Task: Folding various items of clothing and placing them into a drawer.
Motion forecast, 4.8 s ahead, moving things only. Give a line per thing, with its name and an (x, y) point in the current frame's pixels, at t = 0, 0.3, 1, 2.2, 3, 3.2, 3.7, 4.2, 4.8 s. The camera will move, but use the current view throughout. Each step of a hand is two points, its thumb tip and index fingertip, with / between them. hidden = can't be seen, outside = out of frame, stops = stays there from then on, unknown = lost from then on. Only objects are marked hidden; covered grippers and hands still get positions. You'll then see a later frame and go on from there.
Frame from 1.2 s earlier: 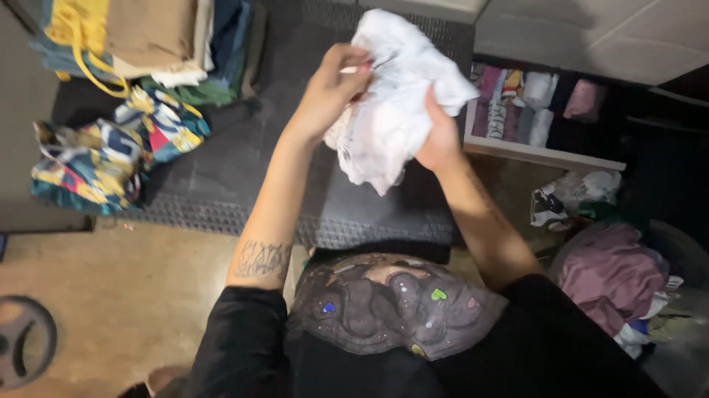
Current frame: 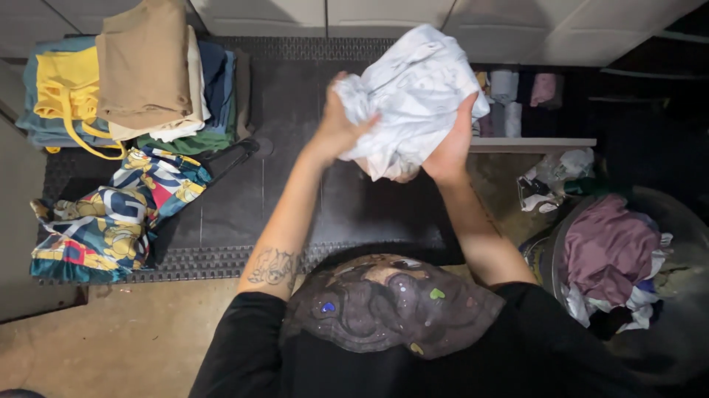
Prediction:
white patterned garment: (408, 102) (409, 112) (379, 56) (382, 103) (388, 190) (387, 188) (388, 191) (381, 189) (367, 195)
left hand: (371, 107)/(341, 74) (386, 115)/(370, 83) (291, 3)/outside (299, 72)/(280, 68) (304, 178)/(292, 173) (306, 188)/(291, 181) (315, 203)/(313, 180) (279, 192)/(278, 174) (274, 215)/(262, 205)
right hand: (471, 95)/(424, 75) (416, 138)/(407, 106) (465, 47)/(462, 18) (490, 83)/(487, 73) (418, 153)/(421, 133) (421, 189)/(426, 168) (438, 150)/(437, 144) (440, 169)/(436, 159) (384, 151)/(380, 136)

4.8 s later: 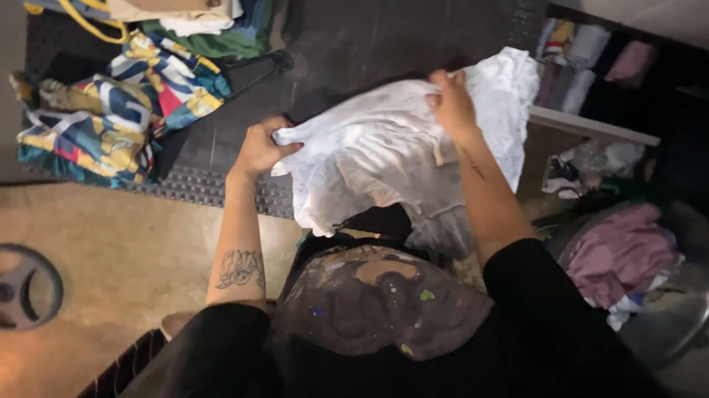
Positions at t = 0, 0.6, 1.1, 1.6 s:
white patterned garment: (404, 144) (403, 129) (403, 152) (403, 143)
left hand: (296, 146)/(284, 132) (300, 139)/(265, 135) (273, 175)/(252, 165) (320, 195)/(327, 177)
right hand: (435, 93)/(436, 72) (408, 136)/(424, 108) (425, 175)/(431, 149) (448, 208)/(450, 187)

